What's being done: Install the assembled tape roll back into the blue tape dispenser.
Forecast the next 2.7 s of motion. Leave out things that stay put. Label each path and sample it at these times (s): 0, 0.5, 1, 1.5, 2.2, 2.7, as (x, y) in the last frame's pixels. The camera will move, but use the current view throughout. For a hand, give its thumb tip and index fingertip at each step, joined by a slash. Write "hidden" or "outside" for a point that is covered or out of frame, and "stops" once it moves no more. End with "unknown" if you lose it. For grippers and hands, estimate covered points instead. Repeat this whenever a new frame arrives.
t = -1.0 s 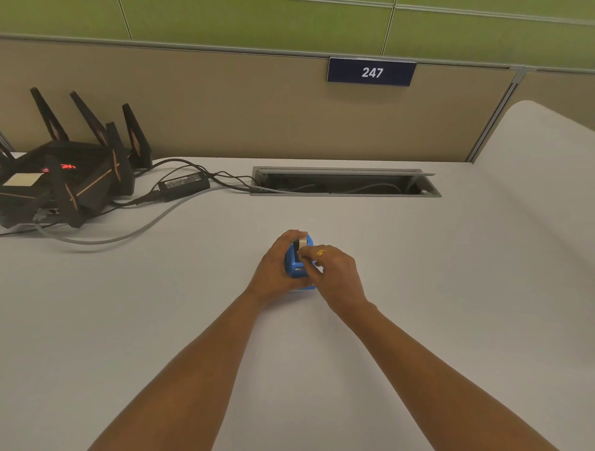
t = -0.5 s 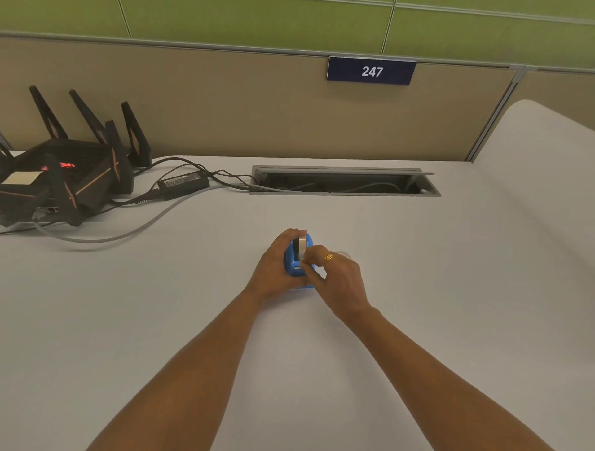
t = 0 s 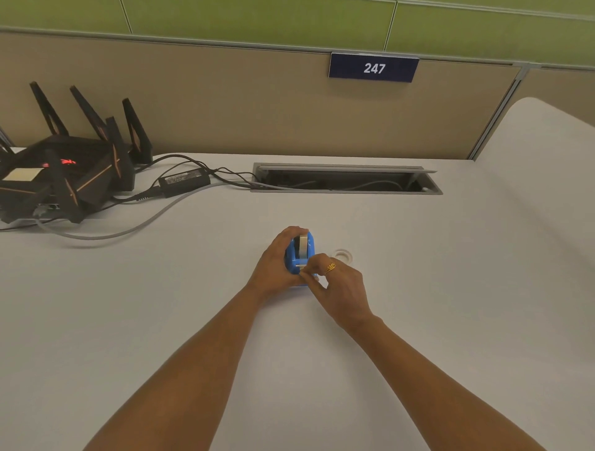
left hand: (315, 276)/(303, 233) (315, 276)/(302, 233) (314, 280)/(302, 234) (313, 279)/(302, 232) (307, 276)/(289, 226) (305, 274)/(288, 229)
right hand: (303, 272)/(309, 267) (304, 277)/(310, 270) (306, 277)/(308, 270) (322, 296)/(307, 274) (328, 309)/(312, 294) (324, 303)/(310, 288)

